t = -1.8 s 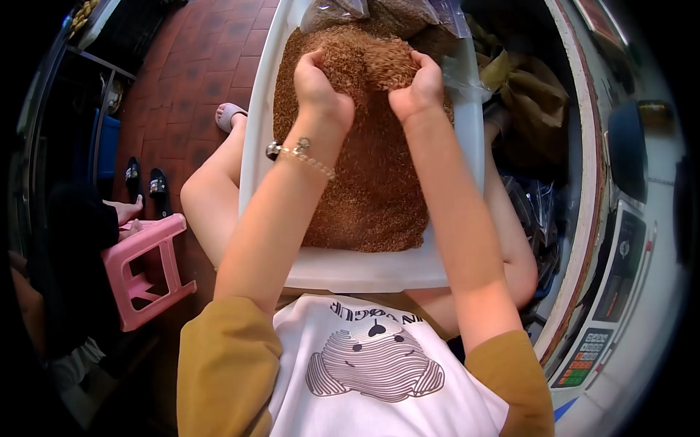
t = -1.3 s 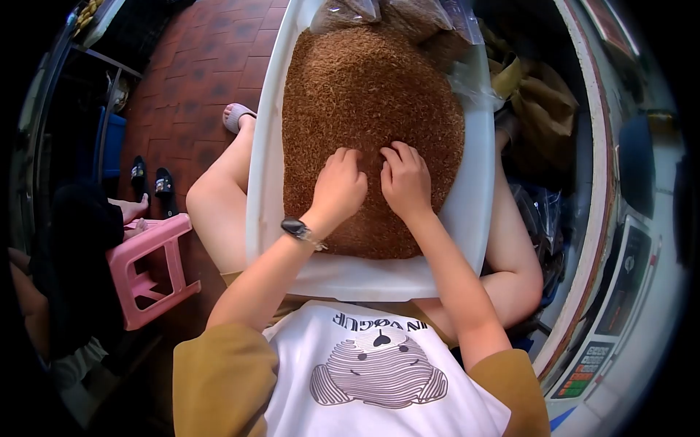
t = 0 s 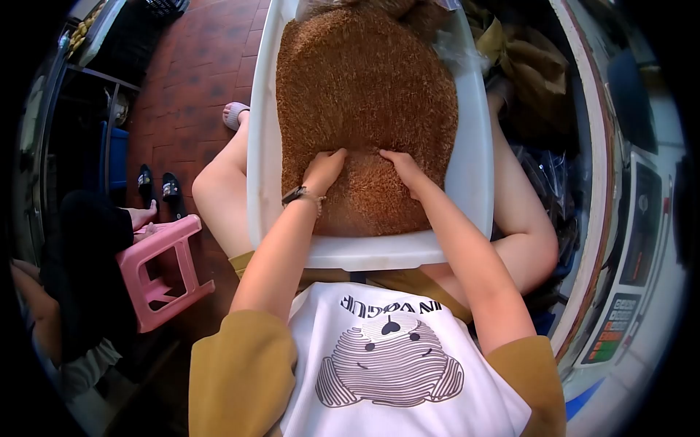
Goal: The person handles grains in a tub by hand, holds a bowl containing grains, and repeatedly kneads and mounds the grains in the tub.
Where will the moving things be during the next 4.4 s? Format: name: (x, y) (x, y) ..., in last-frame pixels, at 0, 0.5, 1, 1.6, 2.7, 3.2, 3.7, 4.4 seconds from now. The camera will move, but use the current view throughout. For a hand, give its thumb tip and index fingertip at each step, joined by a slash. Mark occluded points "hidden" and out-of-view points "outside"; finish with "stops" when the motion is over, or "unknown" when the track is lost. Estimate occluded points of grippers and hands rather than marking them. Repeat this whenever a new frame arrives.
brown rice grains: (364, 120) (366, 113) (362, 140) (362, 140) (362, 140) (362, 140) (362, 140) (359, 110)
left hand: (343, 151)/(339, 160) (330, 98)/(354, 88) (343, 137)/(333, 127) (515, 312)/(539, 335) (547, 351)/(561, 411) (483, 323)/(506, 352) (351, 174)/(346, 178) (362, 169)/(352, 168)
right hand: (382, 152)/(379, 157) (401, 93)/(379, 86) (400, 127)/(397, 119) (422, 163)/(422, 151) (424, 155)/(414, 156) (416, 159)/(411, 158) (375, 110)/(374, 107) (421, 80)/(426, 80)

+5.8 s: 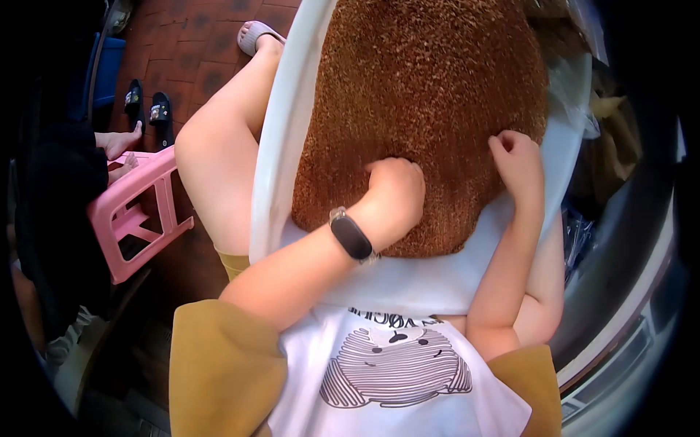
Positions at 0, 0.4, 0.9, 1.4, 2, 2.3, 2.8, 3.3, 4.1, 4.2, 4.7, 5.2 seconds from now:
brown rice grains: (421, 115) (424, 132) (424, 126) (422, 129) (420, 138) (423, 139) (440, 134) (433, 125) (427, 117) (426, 116) (425, 123) (424, 122)
left hand: (404, 193)/(401, 181) (372, 162)/(366, 157) (353, 171)/(341, 165) (380, 181)/(358, 171) (370, 166)/(354, 156) (422, 189)/(417, 194) (466, 48)/(490, 40) (398, 204)/(384, 192) (401, 197)/(388, 191) (402, 186)/(385, 183) (376, 167)/(360, 159) (418, 201)/(385, 179)
right hand: (495, 139)/(498, 146) (468, 178)/(469, 190) (451, 199)/(452, 192) (429, 197)/(420, 195) (423, 189)/(410, 194) (424, 184)/(410, 188) (432, 190)/(429, 173) (494, 151)/(476, 145) (509, 165)/(489, 159) (487, 172)/(475, 174) (462, 175)/(459, 177) (435, 187)/(419, 187)

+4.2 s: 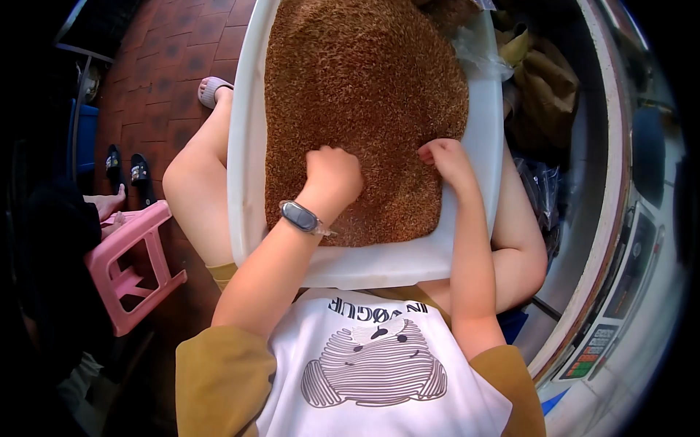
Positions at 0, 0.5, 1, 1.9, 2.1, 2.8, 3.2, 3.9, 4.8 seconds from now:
brown rice grains: (361, 115) (363, 121) (362, 121) (363, 130) (362, 129) (358, 124) (352, 123) (356, 118) (356, 110)
left hand: (353, 174)/(339, 176) (327, 164)/(314, 164) (369, 181)/(340, 177) (347, 164)/(338, 175) (327, 165)/(325, 177) (331, 162)/(313, 168) (311, 165)/(289, 173) (325, 165)/(294, 172) (325, 176)/(312, 185)
right hand: (427, 144)/(419, 151) (406, 155)/(407, 160) (387, 173)/(375, 180) (393, 167)/(381, 182) (394, 170)/(384, 186) (387, 167)/(384, 167) (389, 166)/(384, 161) (388, 167)/(383, 162) (392, 160)/(379, 173)

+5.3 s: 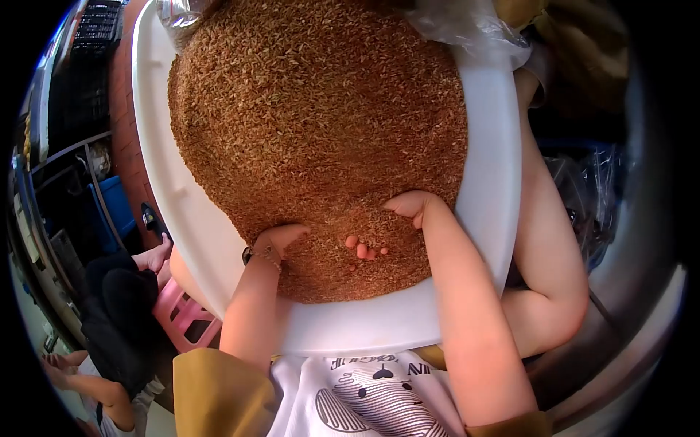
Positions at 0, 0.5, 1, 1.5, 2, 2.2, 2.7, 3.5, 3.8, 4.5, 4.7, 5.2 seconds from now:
brown rice grains: (325, 140) (322, 137) (327, 134) (326, 150) (314, 202) (322, 202) (331, 188) (337, 175) (326, 188) (313, 174) (318, 165) (328, 154)
left hand: (311, 228)/(302, 230) (305, 229)/(301, 228) (315, 224)/(313, 224) (323, 230)/(312, 224) (240, 186)/(214, 137) (272, 235)/(261, 218) (278, 251)/(274, 246) (312, 236)/(324, 233) (280, 233)/(315, 221) (259, 233)/(254, 219) (281, 257)/(275, 252) (309, 244)/(313, 246)
right hand: (370, 214)/(365, 223) (372, 210)/(367, 221) (377, 209)/(371, 220) (359, 222)/(380, 205) (275, 154)/(278, 96) (350, 197)/(363, 186) (426, 234)/(430, 224) (376, 223)/(373, 217) (368, 217)/(342, 218) (379, 218)/(383, 205) (403, 228)/(418, 217) (382, 235)/(392, 227)

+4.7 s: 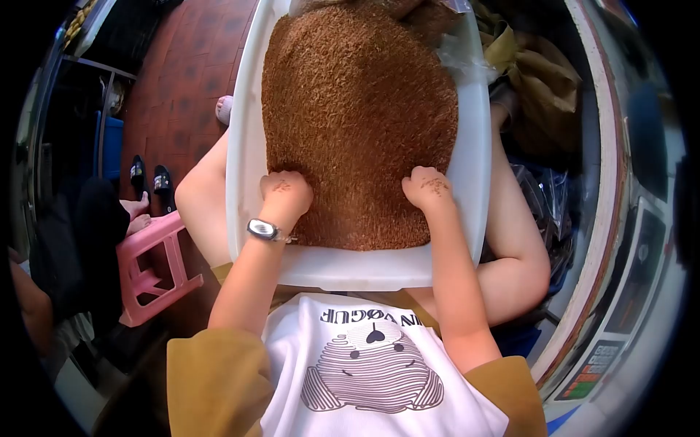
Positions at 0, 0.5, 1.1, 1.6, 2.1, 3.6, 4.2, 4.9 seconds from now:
brown rice grains: (358, 123) (356, 130) (355, 134) (357, 134) (356, 99) (359, 148) (359, 150) (357, 154)
left hand: (302, 189)/(293, 189) (317, 201)/(315, 210) (327, 183)/(345, 188) (323, 156)/(341, 153) (312, 62)/(333, 52) (318, 205)/(311, 206) (327, 199)/(332, 208) (326, 188)/(343, 195)
right hand: (408, 182)/(417, 182) (385, 197)/(389, 202) (376, 186)/(354, 189) (390, 159)/(372, 153) (409, 62)/(386, 48) (394, 207)/(400, 216) (379, 201)/(369, 211) (379, 186)/(363, 194)

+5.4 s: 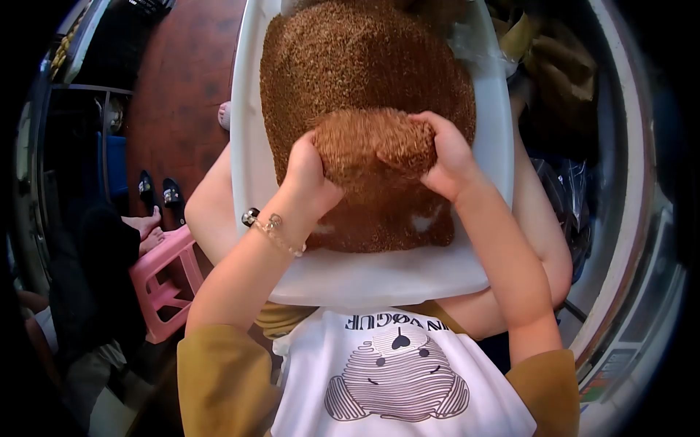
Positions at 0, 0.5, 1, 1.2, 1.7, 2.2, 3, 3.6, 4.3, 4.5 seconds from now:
left hand: (327, 128)/(356, 119) (297, 33)/(324, 26) (323, 185)/(319, 184) (300, 191)/(296, 187) (323, 214)/(326, 204) (350, 217)/(358, 215) (352, 184)/(375, 181) (296, 46)/(327, 30) (300, 215)/(299, 217) (305, 218)/(303, 217)
right hand: (414, 114)/(388, 119) (429, 28)/(402, 30) (427, 195)/(424, 200) (446, 186)/(449, 191) (429, 221)/(434, 227) (402, 221)/(405, 226) (395, 179)/(376, 182) (409, 45)/(390, 38) (435, 203)/(438, 211) (441, 205)/(444, 206)

